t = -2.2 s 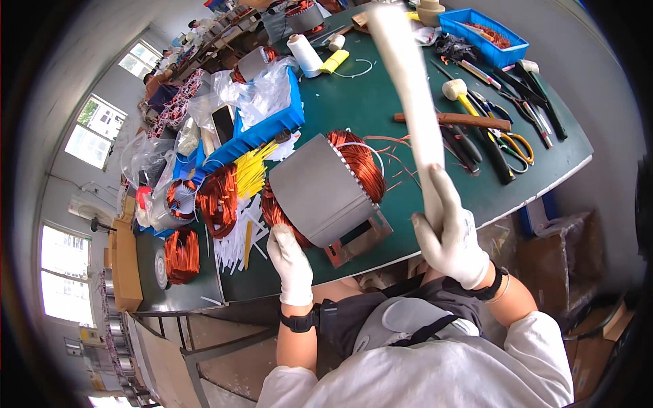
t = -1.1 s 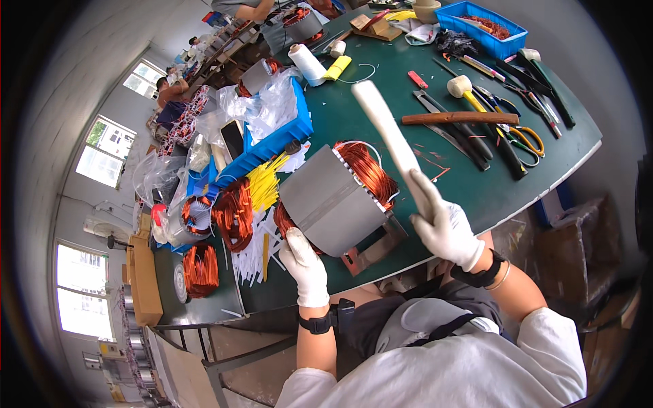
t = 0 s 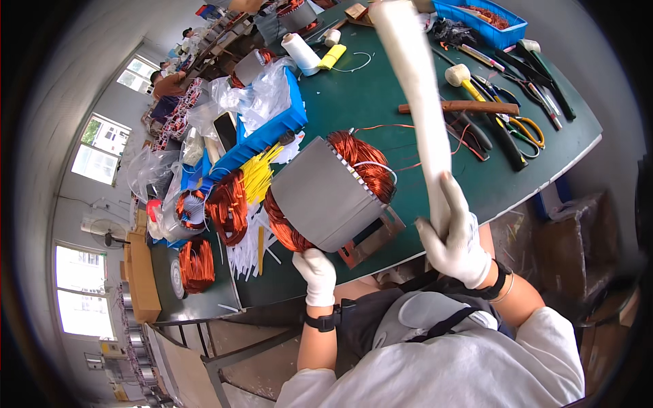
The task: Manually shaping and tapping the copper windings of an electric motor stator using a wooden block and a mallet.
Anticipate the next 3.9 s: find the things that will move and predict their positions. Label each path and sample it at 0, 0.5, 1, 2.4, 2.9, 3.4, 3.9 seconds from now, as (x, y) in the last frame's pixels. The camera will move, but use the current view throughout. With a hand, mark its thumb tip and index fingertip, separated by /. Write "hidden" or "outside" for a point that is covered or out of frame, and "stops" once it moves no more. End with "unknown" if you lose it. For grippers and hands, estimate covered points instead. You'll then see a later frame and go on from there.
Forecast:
white plastic tapping bat: (426, 112) (399, 136) (387, 125) (402, 118) (362, 142) (426, 120) (374, 142)
left hand: (299, 250)/(309, 246) (295, 232)/(317, 240) (309, 241)/(317, 237) (284, 233)/(295, 212) (284, 215)/(297, 205) (291, 234)/(309, 240) (283, 222)/(293, 205)
right hand: (422, 223)/(441, 174) (420, 217)/(421, 172) (413, 230)/(417, 197) (422, 209)/(425, 155) (413, 227)/(402, 187) (427, 212)/(441, 158) (414, 224)/(410, 186)

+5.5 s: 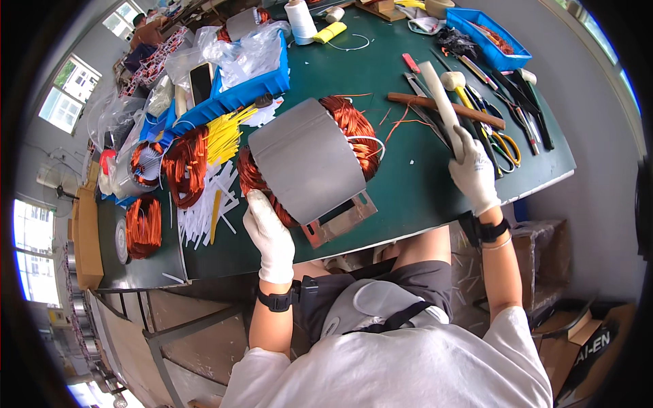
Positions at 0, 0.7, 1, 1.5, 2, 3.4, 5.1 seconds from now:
white plastic tapping bat: (445, 110) (418, 125) (433, 150) stops
grey stator with copper windings: (307, 161) (313, 161) (313, 161) (314, 155) (322, 119) (342, 134) (348, 133)
metal stator cradle stand: (340, 221) (340, 221) (340, 223) (352, 219) (322, 174) (357, 193) (357, 206)
left hand: (256, 195)/(272, 198) (256, 211)/(252, 202) (278, 202)/(299, 207) (311, 196)/(335, 187) (366, 167)/(373, 157) (298, 179)/(306, 168) (246, 102)/(245, 99)
right hand: (458, 161)/(458, 128) (446, 171)/(444, 153) (383, 233)/(388, 197) (360, 223)/(380, 161) (387, 180)/(404, 146) (397, 128)/(392, 110) (399, 143)/(394, 127)

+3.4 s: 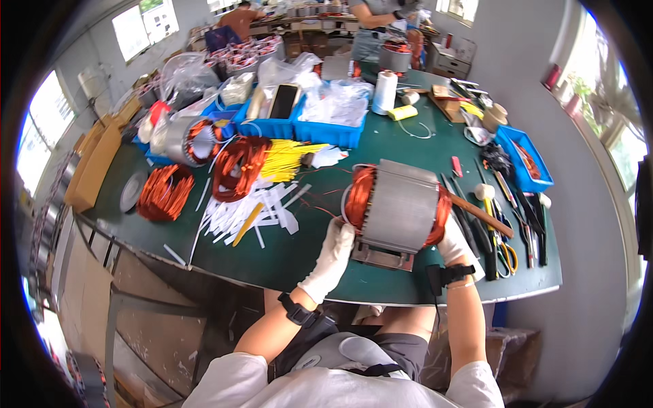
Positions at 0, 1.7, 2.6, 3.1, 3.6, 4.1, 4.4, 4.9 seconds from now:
grey stator with copper windings: (399, 206) (402, 207) (409, 206) (400, 208) (395, 210) (394, 221) stops
flat yellow stick: (247, 223) hidden (219, 247) (229, 230) stops
left hand: (347, 227)/(351, 220) (324, 142)/(322, 138) (265, 241)/(262, 227) (302, 235)/(295, 214) (359, 226)/(356, 215) (353, 251)/(346, 233) (352, 252)/(346, 237) (351, 255)/(346, 235)
right hand: (428, 215)/(429, 200) (427, 228)/(427, 214) (435, 229)/(429, 218) (426, 226)/(423, 215) (418, 229)/(418, 211) (418, 234)/(419, 216) stops

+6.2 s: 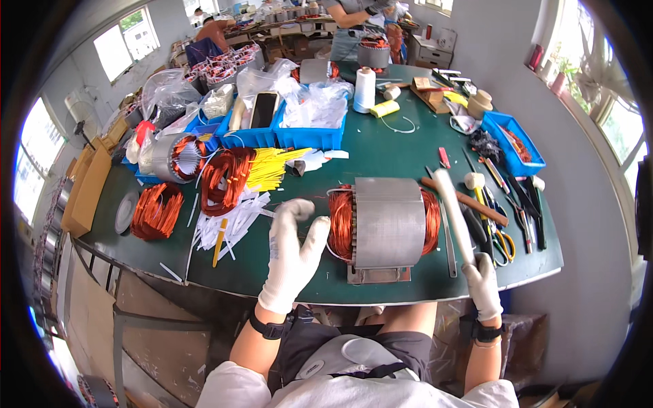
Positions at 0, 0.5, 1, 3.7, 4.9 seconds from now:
white plastic tapping bat: (456, 219) (486, 228) (473, 206) (478, 240) (457, 228)
grey stator with copper windings: (388, 221) (392, 218) (385, 218) (410, 215) (395, 221)
left hand: (326, 222)/(317, 212) (333, 212)/(336, 231) (331, 232)/(332, 226) (61, 241)/(63, 164) (324, 223)/(328, 241)
right hand: (470, 266)/(472, 259) (447, 310)/(478, 264) (444, 288)/(470, 245) (520, 144)/(513, 105) (455, 249)/(467, 237)

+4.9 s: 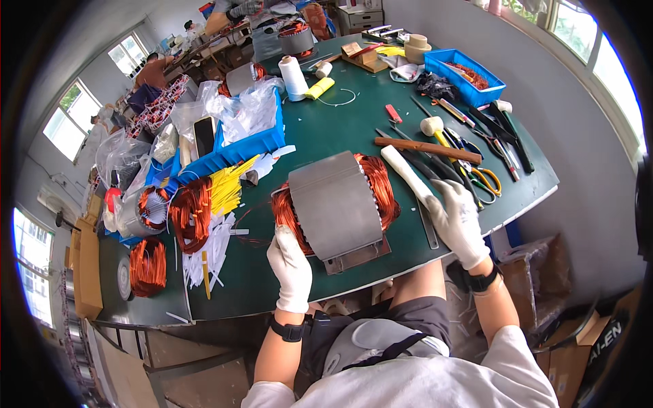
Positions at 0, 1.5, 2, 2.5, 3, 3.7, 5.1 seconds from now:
white plastic tapping bat: (416, 186) (393, 155) (484, 145) (410, 170) (482, 147) (397, 163) (420, 156)
left hand: (279, 227)/(293, 242) (285, 227)/(299, 242) (279, 228)/(293, 243) (270, 217)/(290, 217) (292, 240)/(293, 231) (305, 252)/(297, 232) (286, 222)/(295, 235)
right hand: (429, 206)/(439, 188) (421, 239)/(423, 195) (430, 258)/(459, 208) (416, 251)/(435, 209) (419, 262)/(443, 217) (406, 268)/(431, 228) (416, 255)/(435, 217)

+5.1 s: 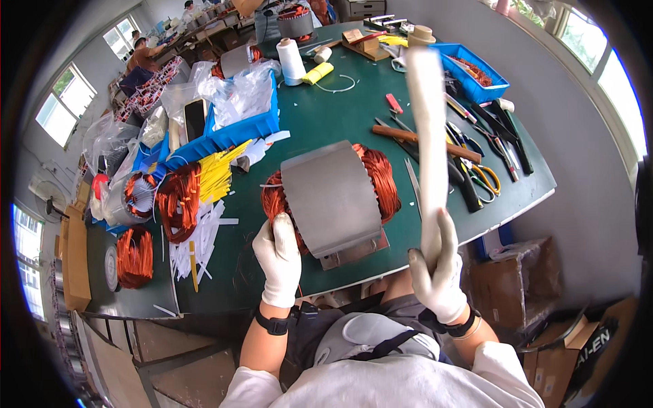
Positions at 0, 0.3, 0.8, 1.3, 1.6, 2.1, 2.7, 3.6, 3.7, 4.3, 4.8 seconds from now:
white plastic tapping bat: (433, 153) (456, 147) (409, 179) (431, 159) (422, 181) (505, 160) (429, 166) (416, 162) (464, 167) (483, 187) (403, 171)
left hand: (281, 215)/(290, 229) (295, 232)/(295, 220) (293, 221)/(299, 226) (290, 212)/(300, 223) (295, 221)/(302, 226) (282, 233)/(291, 233) (274, 247)/(273, 229) (271, 238)/(279, 228) (282, 250)/(278, 222) (254, 222)/(278, 223) (259, 225)/(273, 214)
right hand: (417, 254)/(440, 217) (411, 264)/(445, 225) (401, 260)/(422, 223) (421, 255)/(447, 213) (411, 266)/(434, 224) (422, 262)/(459, 225) (409, 262)/(434, 219) (413, 261)/(432, 212) (406, 265)/(435, 223) (412, 261)/(445, 225) (405, 265)/(428, 223)

